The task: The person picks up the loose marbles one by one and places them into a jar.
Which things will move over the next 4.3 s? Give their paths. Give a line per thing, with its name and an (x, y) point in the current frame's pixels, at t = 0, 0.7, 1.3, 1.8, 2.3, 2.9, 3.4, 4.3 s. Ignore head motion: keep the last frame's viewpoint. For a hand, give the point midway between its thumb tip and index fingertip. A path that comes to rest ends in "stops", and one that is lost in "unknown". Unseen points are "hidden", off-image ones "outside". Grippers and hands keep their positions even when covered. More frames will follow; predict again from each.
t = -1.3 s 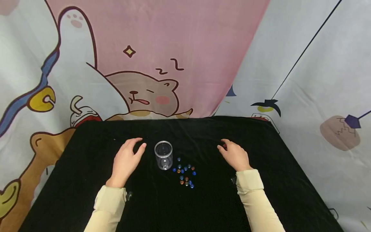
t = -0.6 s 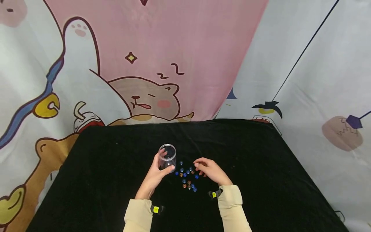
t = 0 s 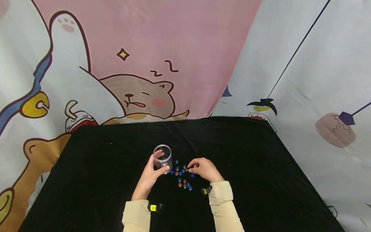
clear plastic jar: (163, 159) (164, 162) (165, 164) (165, 166) (165, 167) (163, 168) stops
amber glass marble: (191, 171) (188, 171) (189, 168) (191, 165) (190, 161) (182, 156) (180, 153) (176, 155)
left hand: (168, 159) (169, 161) (168, 162) (166, 162) (165, 162) stops
right hand: (193, 169) (191, 170) (193, 169) (195, 166) (193, 161) (186, 157) (184, 154) (180, 155)

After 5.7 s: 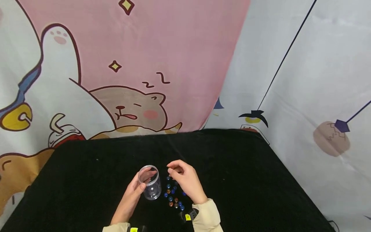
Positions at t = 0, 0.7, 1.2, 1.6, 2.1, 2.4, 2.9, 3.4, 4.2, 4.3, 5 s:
amber glass marble: (169, 168) (165, 168) (164, 169) (159, 172) (156, 172) (155, 173) (155, 173) hidden hidden hidden hidden
right hand: (173, 168) (169, 170) (168, 170) (164, 173) (161, 174) (160, 175) (159, 174) (161, 173) (168, 172) (170, 172) (174, 178)

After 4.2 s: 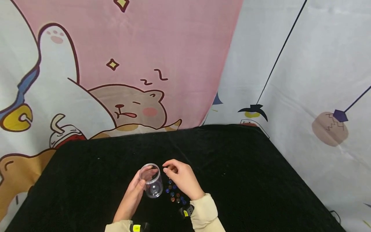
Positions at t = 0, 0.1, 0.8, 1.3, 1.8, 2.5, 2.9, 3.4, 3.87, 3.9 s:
blue glass marble: (175, 184) (175, 184) (175, 184) (175, 184) (175, 184) (173, 184) (173, 184) (174, 181) (174, 176) (174, 176)
right hand: (168, 168) (170, 167) (174, 174) (177, 177) (178, 182) (176, 186) (176, 187) (178, 182) (177, 177) (177, 177)

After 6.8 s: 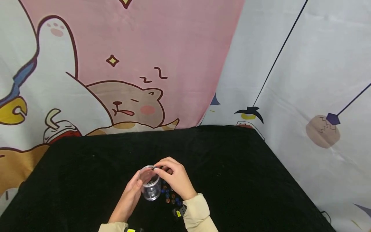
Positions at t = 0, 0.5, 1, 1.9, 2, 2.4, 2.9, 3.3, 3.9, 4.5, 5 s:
right hand: (159, 169) (159, 169) (159, 169) (160, 169) (160, 168) (161, 170) (165, 171) (166, 173) (164, 178) (167, 181) (170, 182)

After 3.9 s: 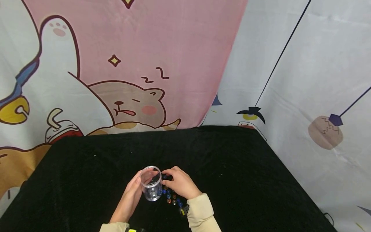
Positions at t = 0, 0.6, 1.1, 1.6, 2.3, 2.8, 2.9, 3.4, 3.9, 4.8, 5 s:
dark teal glass marble: (165, 177) (165, 180) (168, 180) (168, 180) (169, 178) (167, 174) (166, 173) (167, 172) (164, 169) (163, 166) (164, 165)
right hand: (165, 178) (168, 181) (171, 183) (171, 182) (172, 180) (170, 176) (170, 175) (169, 173) (168, 171) (167, 167) (167, 167)

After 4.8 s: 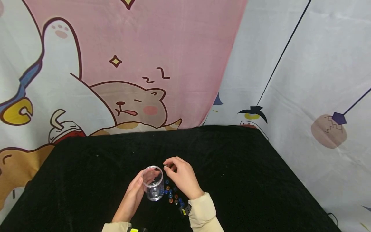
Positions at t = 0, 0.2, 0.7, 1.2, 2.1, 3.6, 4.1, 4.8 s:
dark teal glass marble: (165, 166) (165, 165) (163, 165) (161, 164) (157, 168) hidden hidden hidden
right hand: (169, 167) (169, 166) (166, 166) (164, 166) (161, 169) (166, 169) (167, 178) (171, 183)

